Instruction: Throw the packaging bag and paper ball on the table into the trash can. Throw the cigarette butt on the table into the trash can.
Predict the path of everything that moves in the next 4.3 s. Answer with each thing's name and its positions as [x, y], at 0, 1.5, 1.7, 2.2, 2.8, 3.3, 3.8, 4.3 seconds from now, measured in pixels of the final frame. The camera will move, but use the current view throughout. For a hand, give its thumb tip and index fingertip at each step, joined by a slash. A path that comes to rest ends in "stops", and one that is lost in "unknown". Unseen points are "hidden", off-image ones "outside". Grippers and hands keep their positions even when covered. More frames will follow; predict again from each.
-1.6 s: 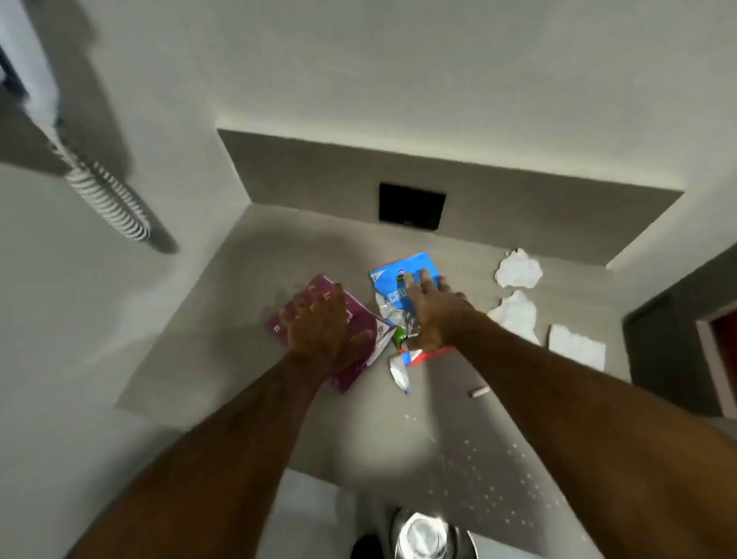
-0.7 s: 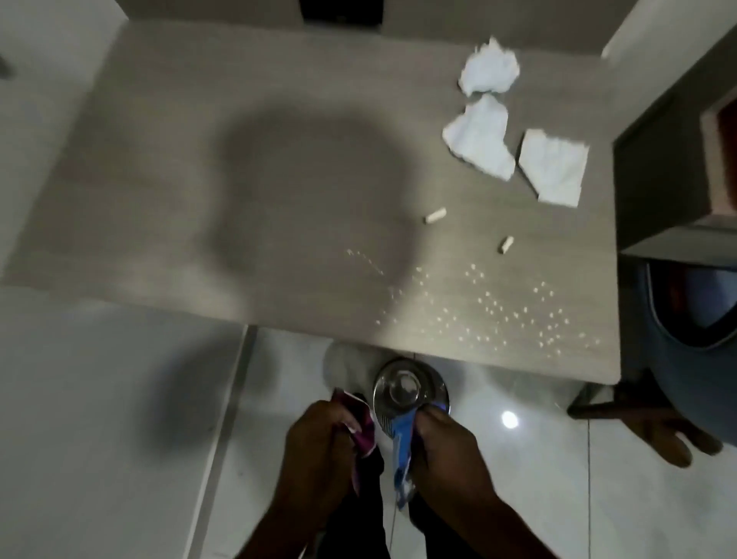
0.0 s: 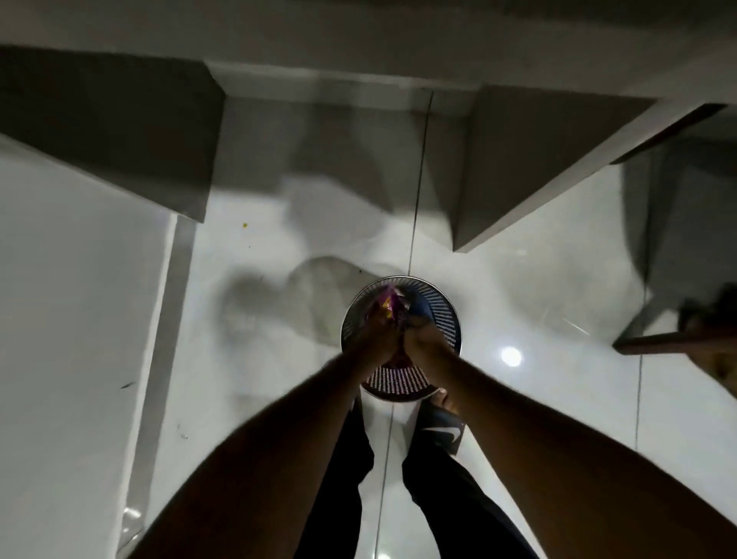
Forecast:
maroon packaging bag: [386, 304] hidden [373, 316] stops
blue packaging bag: [417, 305] hidden hidden hidden [440, 322] stops
large crumpled white tissue: hidden outside outside [524, 279] [399, 337] [393, 332] [387, 326] [387, 326]
square white tissue: hidden outside outside [594, 300] [421, 334] hidden hidden hidden

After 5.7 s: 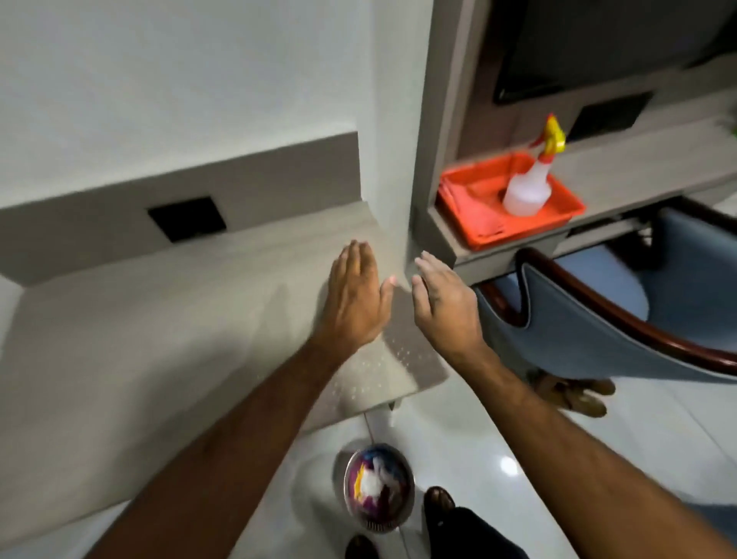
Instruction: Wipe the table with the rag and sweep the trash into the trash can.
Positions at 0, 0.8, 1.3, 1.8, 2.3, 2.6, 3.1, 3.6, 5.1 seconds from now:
pink-red rag: [472, 210] [458, 199] [457, 207] [448, 495] [418, 489] [433, 501] [472, 448] [407, 337] [365, 520]
metal mesh trash can: [378, 488] [378, 488] [378, 488] [378, 488] [377, 485] [380, 496] [391, 486] [382, 482] [371, 532]
left hand: [389, 278]/[362, 245] [404, 241]/[368, 230] [438, 277]/[402, 253] [402, 516]/[375, 486] [376, 528]/[372, 523] [369, 545]/[374, 536] [370, 514]/[378, 498] [373, 502]/[366, 510] outside
right hand: [419, 280]/[420, 262] [464, 210]/[466, 210] [468, 224]/[468, 207] [435, 458]/[443, 464] [412, 487]/[409, 474] [433, 501]/[419, 479] [477, 446]/[465, 422] [393, 366]/[385, 325] [365, 511]/[358, 503]

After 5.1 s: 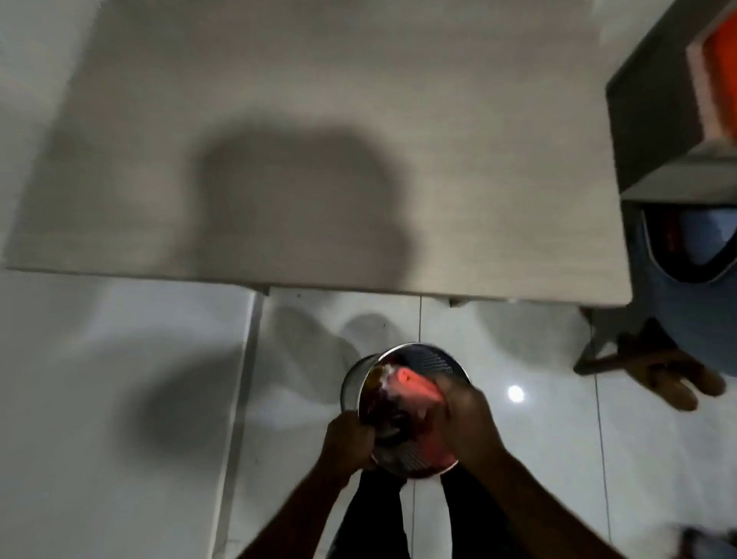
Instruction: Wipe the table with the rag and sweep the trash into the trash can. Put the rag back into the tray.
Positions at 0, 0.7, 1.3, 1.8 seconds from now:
pink-red rag: [419, 403] [449, 380] [639, 370] outside
metal mesh trash can: [412, 410] [431, 378] [514, 444] hidden
left hand: [369, 426]/[366, 428] [412, 392]/[412, 398] [675, 358]/[615, 343] outside
right hand: [426, 397]/[416, 383] [449, 391]/[452, 364] [539, 437]/[708, 363] outside

